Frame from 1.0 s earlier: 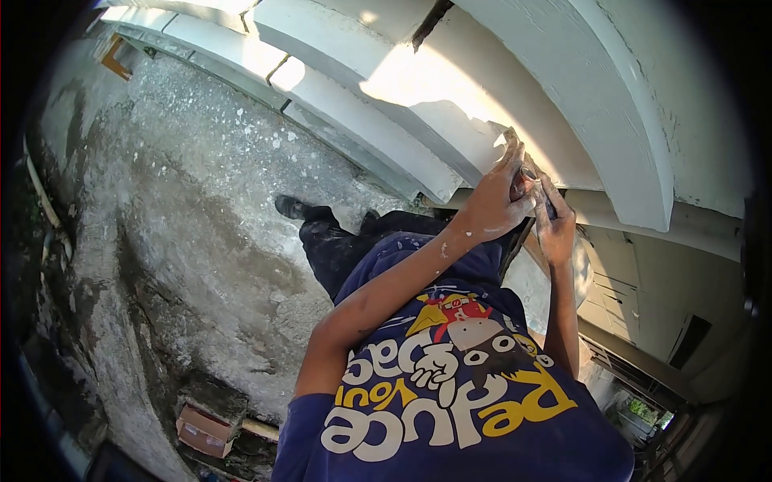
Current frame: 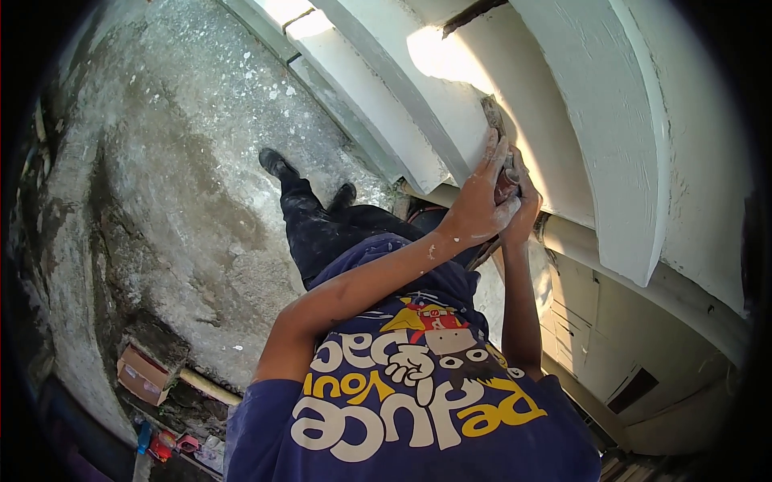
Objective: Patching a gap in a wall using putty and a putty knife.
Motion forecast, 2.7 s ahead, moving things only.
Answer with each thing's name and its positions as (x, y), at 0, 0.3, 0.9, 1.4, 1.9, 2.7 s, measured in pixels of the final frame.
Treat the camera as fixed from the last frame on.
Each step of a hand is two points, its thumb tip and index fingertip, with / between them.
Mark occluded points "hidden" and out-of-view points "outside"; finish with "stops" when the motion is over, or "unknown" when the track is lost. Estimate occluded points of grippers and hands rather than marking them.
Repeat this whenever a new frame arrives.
putty knife with reddish-brown handle: (501, 147) (504, 148) (490, 116) (485, 102) (466, 78) (470, 96)
left hand: (512, 200)/(499, 138) (511, 196)/(507, 137) (504, 165)/(495, 110) (498, 148)/(487, 96) (485, 131)/(472, 82) (485, 136)/(471, 93)
right hand: (503, 181)/(516, 150) (503, 178)/(517, 145) (498, 156)/(507, 128) (494, 148)/(493, 123) (482, 132)/(484, 109) (472, 138)/(480, 114)

